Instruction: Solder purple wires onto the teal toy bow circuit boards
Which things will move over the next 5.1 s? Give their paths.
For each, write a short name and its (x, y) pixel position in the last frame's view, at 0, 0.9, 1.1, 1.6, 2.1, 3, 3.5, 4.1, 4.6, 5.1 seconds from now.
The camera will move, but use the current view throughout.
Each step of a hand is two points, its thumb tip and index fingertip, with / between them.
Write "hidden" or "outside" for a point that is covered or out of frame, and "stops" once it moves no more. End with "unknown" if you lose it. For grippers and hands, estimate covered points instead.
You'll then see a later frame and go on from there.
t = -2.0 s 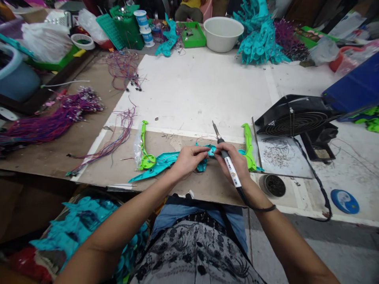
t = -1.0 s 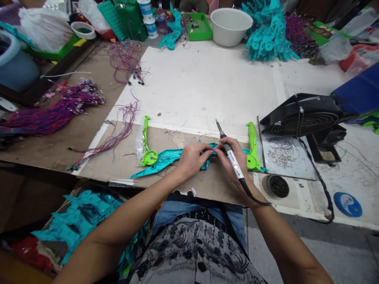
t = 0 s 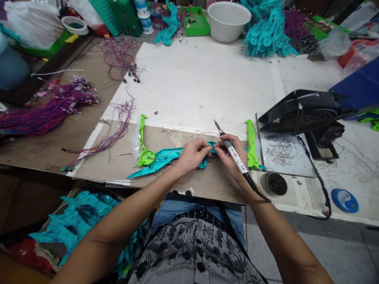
white-handled soldering iron: (234, 155) (233, 155) (233, 155) (229, 157) (233, 155) (230, 160) (229, 160) (311, 217) (291, 213) (232, 169)
round dark flux tin: (275, 185) (275, 185) (275, 185) (275, 185) (275, 185) (275, 185) (275, 185) (275, 185) (277, 186) (223, 154)
right hand: (217, 148)/(220, 138) (217, 148)/(220, 137) (218, 148)/(220, 138) (218, 150)/(215, 142) (218, 149)/(219, 140) (218, 152)/(213, 148) (217, 150)/(213, 145) (285, 192)/(313, 190) (261, 192)/(293, 186) (224, 163)/(227, 149)

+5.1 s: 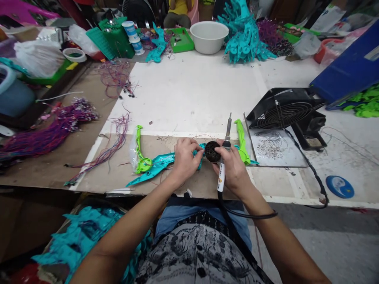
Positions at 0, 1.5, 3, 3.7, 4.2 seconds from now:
white-handled soldering iron: (223, 166) (212, 148) (216, 146) (229, 148) (247, 173)
round dark flux tin: (213, 152) (275, 174) stops
right hand: (216, 162)/(215, 148) (208, 145)/(202, 138) (210, 145)/(205, 138) (216, 143)/(214, 133) (227, 159)/(223, 157)

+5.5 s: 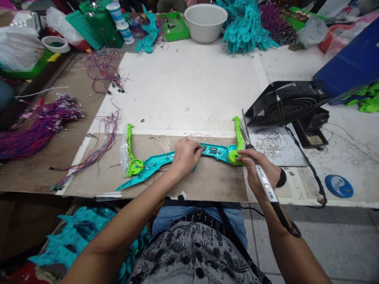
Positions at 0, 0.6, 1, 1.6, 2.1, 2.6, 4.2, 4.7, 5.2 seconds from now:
white-handled soldering iron: (261, 174) (219, 155) (217, 158) (215, 160) (216, 160) (220, 157) (237, 195) (235, 163) (238, 195)
thin purple wire with small circuit board: (203, 148) (201, 145) (200, 148) (198, 150) (199, 151) (200, 152) (206, 169) stops
left hand: (200, 149)/(202, 151) (202, 147)/(201, 143) (202, 149)/(204, 146) (199, 150)/(201, 148) (200, 153)/(198, 145) (198, 155)/(200, 143) (196, 179)/(208, 177) unknown
right hand: (244, 157)/(242, 152) (205, 146)/(202, 140) (203, 151)/(201, 144) (201, 154)/(201, 148) (202, 153)/(201, 149) (202, 154)/(207, 144) (231, 183)/(233, 178) (220, 169)/(228, 167) (233, 180)/(235, 176)

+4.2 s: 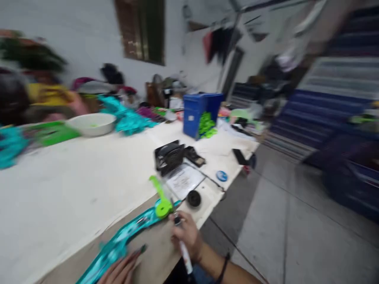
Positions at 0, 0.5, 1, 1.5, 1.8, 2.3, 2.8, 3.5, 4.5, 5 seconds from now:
white-handled soldering iron: (182, 245) (173, 213) (185, 243) (186, 242) (186, 242) (188, 245) (188, 244) (161, 214) (159, 257) (161, 232)
thin purple wire with small circuit board: (142, 249) (142, 252) (142, 254) (142, 257) (136, 262) (130, 266) (116, 223) (134, 220) (117, 242) (132, 233)
right hand: (174, 237)/(171, 231) (163, 233)/(169, 223) (172, 233)/(172, 228) (177, 233)/(172, 228) (177, 232)/(173, 227) (178, 232)/(174, 228) (179, 233)/(174, 228) (153, 210)/(147, 208) (152, 248)/(142, 246) (150, 230)/(144, 224)

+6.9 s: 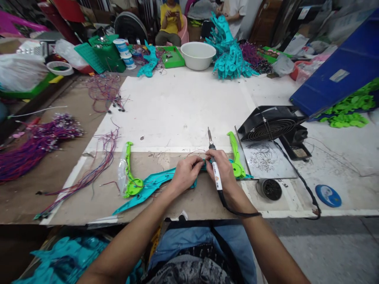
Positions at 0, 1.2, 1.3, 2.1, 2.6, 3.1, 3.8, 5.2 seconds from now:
white-handled soldering iron: (215, 168) (296, 216) (287, 214) (223, 181) (228, 186) (290, 215) (210, 164) (221, 162)
round dark flux tin: (270, 189) (271, 188) (269, 188) (213, 164) (216, 167) (274, 189) stops
right hand: (210, 161)/(205, 154) (272, 190)/(294, 187) (267, 196)/(289, 192) (216, 175)/(213, 164) (221, 178)/(220, 168) (271, 195)/(293, 192) (206, 160)/(202, 152) (213, 159)/(209, 150)

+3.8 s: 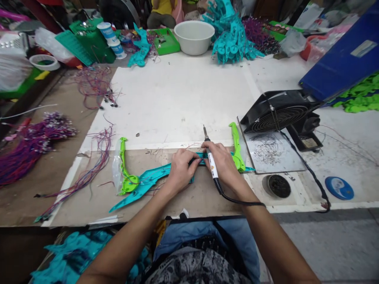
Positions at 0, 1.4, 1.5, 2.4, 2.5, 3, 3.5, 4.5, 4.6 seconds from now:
white-handled soldering iron: (211, 160) (223, 157) (223, 157) (250, 204) (249, 203) (243, 203) (260, 208) (217, 171) (218, 172)
thin purple wire with small circuit board: (201, 159) (208, 159) (208, 159) (207, 159) (208, 159) (208, 158) (208, 158) (202, 157) (202, 157)
left hand: (199, 159)/(200, 160) (206, 160)/(207, 163) (206, 160)/(206, 163) (206, 160)/(207, 163) (206, 160)/(207, 163) (205, 160)/(207, 163) (205, 159)/(207, 163) (205, 156)/(205, 156) (205, 155)/(205, 156)
right hand: (206, 156)/(201, 148) (214, 155)/(209, 145) (214, 155)/(209, 145) (232, 186)/(226, 180) (230, 186)/(224, 180) (226, 185)/(219, 179) (239, 187)/(236, 178) (206, 159)/(205, 151) (205, 159)/(205, 151)

